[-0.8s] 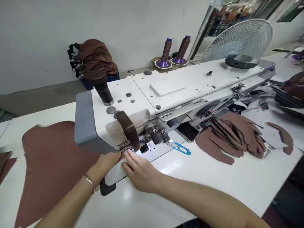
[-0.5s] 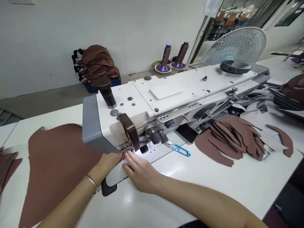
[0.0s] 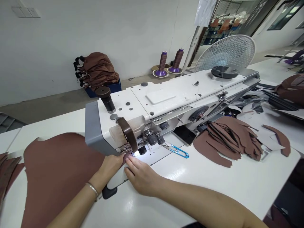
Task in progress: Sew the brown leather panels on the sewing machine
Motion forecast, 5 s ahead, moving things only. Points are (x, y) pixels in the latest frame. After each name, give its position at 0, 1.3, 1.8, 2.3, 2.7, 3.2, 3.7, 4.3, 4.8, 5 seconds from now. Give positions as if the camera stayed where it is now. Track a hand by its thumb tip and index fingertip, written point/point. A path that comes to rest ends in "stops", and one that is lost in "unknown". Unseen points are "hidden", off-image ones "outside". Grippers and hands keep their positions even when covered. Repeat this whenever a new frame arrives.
large brown leather panel: (57, 177) hidden hidden outside outside outside (68, 225) (73, 219) (75, 223) (75, 220)
curved leather strip with gray back: hidden hidden hidden hidden (101, 191) (106, 175) (119, 168) (120, 166) (124, 169) (125, 167)
right hand: (129, 175)/(126, 168) (240, 150)/(229, 143) unknown

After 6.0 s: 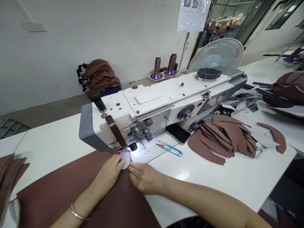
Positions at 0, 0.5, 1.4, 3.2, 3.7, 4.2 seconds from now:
large brown leather panel: (81, 193) (81, 185) (75, 177) (67, 155) (64, 156) (64, 155)
left hand: (119, 165)/(126, 161) (119, 160)/(124, 156) (124, 159)/(126, 160) (116, 153)/(119, 154) (114, 153)/(117, 154) (115, 151)/(120, 152)
right hand: (131, 176)/(131, 175) (132, 178)/(128, 172) (131, 176)/(127, 168) (123, 174)/(120, 167) (123, 172)/(119, 164) (123, 174)/(119, 168)

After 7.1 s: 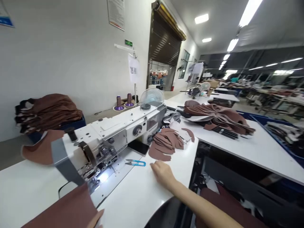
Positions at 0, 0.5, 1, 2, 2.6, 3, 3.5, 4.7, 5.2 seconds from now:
large brown leather panel: outside outside (49, 225) outside outside outside outside outside outside
curved leather strip with gray back: hidden hidden (112, 202) (63, 207) (68, 209) (86, 200) (88, 197) (91, 192) (91, 190)
crescent-shaped brown leather strip: (158, 155) (157, 152) (127, 198) (136, 178) (147, 161) stops
right hand: (154, 169)/(151, 166) (163, 154)/(164, 157) (128, 211)/(124, 205) (141, 182)/(133, 174) (81, 220)/(81, 215) (99, 218)/(95, 215) (100, 212)/(96, 210) (102, 206)/(103, 206) (103, 205)/(100, 201)

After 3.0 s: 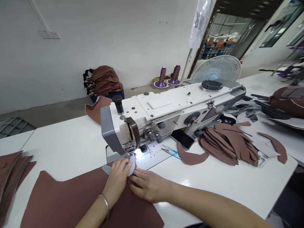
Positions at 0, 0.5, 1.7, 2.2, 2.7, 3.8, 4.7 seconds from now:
large brown leather panel: (83, 199) (89, 198) (90, 191) (91, 185) (88, 178) (83, 174) (82, 170)
curved leather strip with gray back: (124, 167) (126, 165) (128, 163) (129, 161) (130, 159) (133, 158) (133, 158)
left hand: (125, 169)/(133, 163) (126, 167)/(133, 161) (128, 166)/(133, 160) (127, 165)/(133, 159) (128, 162)/(131, 159) (132, 162)/(135, 165) (131, 163)/(135, 162)
right hand: (134, 191)/(131, 186) (136, 186)/(132, 182) (138, 182)/(138, 181) (138, 181)/(135, 175) (139, 180)/(135, 174) (137, 184)/(133, 176) (132, 183)/(129, 175)

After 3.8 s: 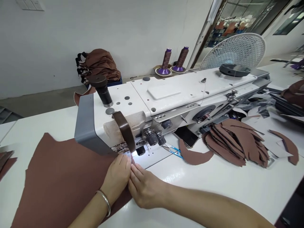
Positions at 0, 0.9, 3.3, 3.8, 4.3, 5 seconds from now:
large brown leather panel: (62, 181) (63, 174) (52, 162) (47, 176) (45, 178) (48, 176)
right hand: (132, 187)/(127, 178) (126, 185)/(123, 176) (119, 182)/(118, 164) (121, 181)/(119, 171) (121, 180)/(121, 171) (123, 178)/(121, 170)

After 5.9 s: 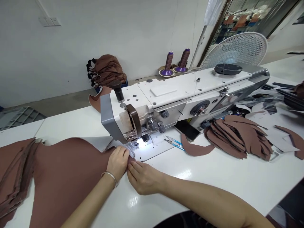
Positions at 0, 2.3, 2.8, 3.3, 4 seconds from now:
large brown leather panel: (67, 177) hidden hidden outside (63, 220)
curved leather strip with gray back: hidden (269, 115) (301, 111) (171, 212) (100, 164)
right hand: (132, 177)/(128, 171) (275, 116)/(285, 115) outside (158, 221)/(162, 220) (133, 208)/(124, 199)

